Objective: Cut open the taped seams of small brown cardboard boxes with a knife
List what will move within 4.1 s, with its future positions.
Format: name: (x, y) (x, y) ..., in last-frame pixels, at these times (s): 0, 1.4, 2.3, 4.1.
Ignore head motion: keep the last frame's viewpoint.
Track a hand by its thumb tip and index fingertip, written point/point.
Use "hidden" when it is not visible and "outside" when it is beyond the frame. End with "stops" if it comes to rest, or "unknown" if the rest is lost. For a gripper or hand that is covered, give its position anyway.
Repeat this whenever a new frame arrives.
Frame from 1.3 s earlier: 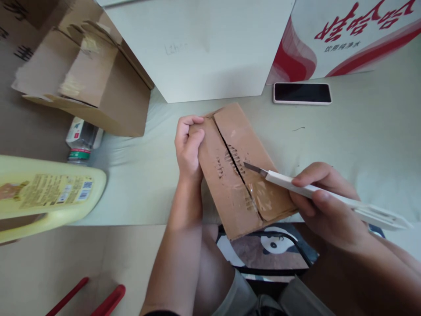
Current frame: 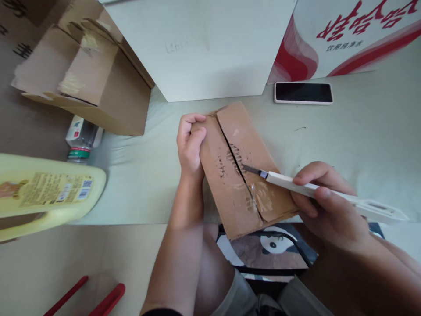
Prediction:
small brown cardboard box: (243, 170) (243, 171) (246, 172) (256, 153)
white utility knife: (324, 192) (323, 192) (298, 193) (317, 179)
left hand: (204, 120)/(202, 123) (205, 121)/(202, 123) (207, 127)/(205, 122) (214, 128)/(214, 137)
right hand: (316, 186)/(298, 188) (314, 185)/(298, 185) (303, 185)/(289, 189) (299, 166)/(283, 161)

